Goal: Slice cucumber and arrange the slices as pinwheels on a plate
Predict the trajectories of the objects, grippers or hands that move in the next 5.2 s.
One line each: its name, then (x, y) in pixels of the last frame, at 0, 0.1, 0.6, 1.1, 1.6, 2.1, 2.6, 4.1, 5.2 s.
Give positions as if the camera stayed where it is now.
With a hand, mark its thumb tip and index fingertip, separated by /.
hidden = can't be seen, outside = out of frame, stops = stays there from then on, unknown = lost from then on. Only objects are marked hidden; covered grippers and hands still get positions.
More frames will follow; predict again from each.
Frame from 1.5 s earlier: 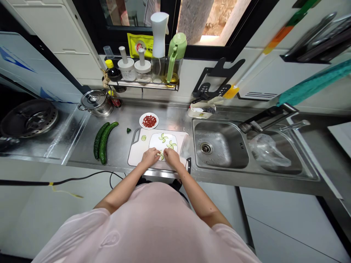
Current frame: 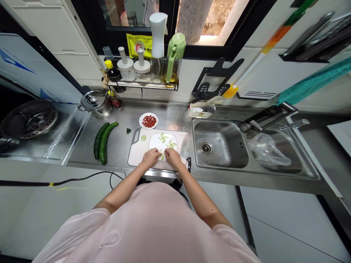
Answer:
thin cucumber slice: (143, 137) (143, 137) (143, 137) (143, 137) (143, 137) (143, 137) (143, 137) (142, 137) (153, 134)
left hand: (157, 156)/(162, 155) (158, 156)/(162, 156) (158, 156)/(162, 156) (158, 156)/(162, 156) (158, 156)/(162, 156) (159, 155)/(162, 156) (156, 152)/(160, 150) (148, 137)/(146, 135) (156, 133)/(155, 133)
right hand: (167, 153)/(165, 153) (166, 153)/(165, 154) (165, 154)/(164, 152) (164, 156)/(164, 152) (164, 156)/(164, 152) (165, 154)/(165, 151) (166, 153)/(165, 151) (169, 153)/(167, 152) (165, 134)/(163, 135)

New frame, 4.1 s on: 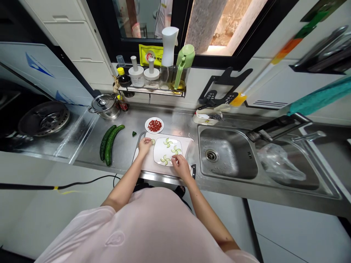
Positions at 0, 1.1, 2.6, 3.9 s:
thin cucumber slice: (147, 141) (159, 139) (163, 137) (162, 140)
left hand: (153, 141)/(152, 139) (163, 138)/(161, 138) (165, 142)/(160, 132) (161, 143)/(160, 136)
right hand: (174, 159)/(172, 158) (171, 139)/(169, 141) (167, 144)/(165, 143) (163, 144)/(163, 145)

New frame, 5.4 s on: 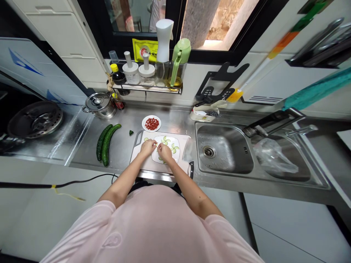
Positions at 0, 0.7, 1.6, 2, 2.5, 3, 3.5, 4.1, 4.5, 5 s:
left hand: (155, 146)/(157, 143) (156, 146)/(157, 143) (156, 146)/(158, 143) (157, 146)/(158, 143) (156, 146)/(158, 143) (156, 146)/(158, 144) (144, 143)/(144, 140) (146, 141)/(145, 139) (146, 140)/(145, 139) (150, 139)/(149, 138)
right hand: (159, 148)/(159, 148) (158, 149)/(158, 147) (159, 151)/(159, 149) (160, 151)/(159, 149) (159, 151)/(158, 149) (159, 150)/(159, 148) (167, 149)/(165, 148) (172, 154)/(170, 153) stops

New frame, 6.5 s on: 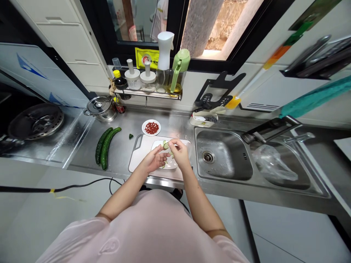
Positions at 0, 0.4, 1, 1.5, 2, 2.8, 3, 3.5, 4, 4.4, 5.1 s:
thin cucumber slice: (166, 146) (165, 147) (163, 145) (161, 146) (160, 146) (160, 146) (162, 146) (157, 152) stops
left hand: (161, 145)/(168, 147) (163, 144)/(168, 144) (164, 150)/(162, 141) (164, 150)/(162, 143) (163, 149)/(161, 142) (162, 149)/(160, 142) (160, 149)/(160, 144) (155, 152)/(155, 150) stops
right hand: (170, 143)/(169, 146) (169, 144)/(168, 147) (168, 146)/(168, 149) (167, 147)/(167, 149) (167, 147)/(167, 149) (166, 146)/(166, 149) (165, 146)/(164, 148) (160, 149)/(160, 150) stops

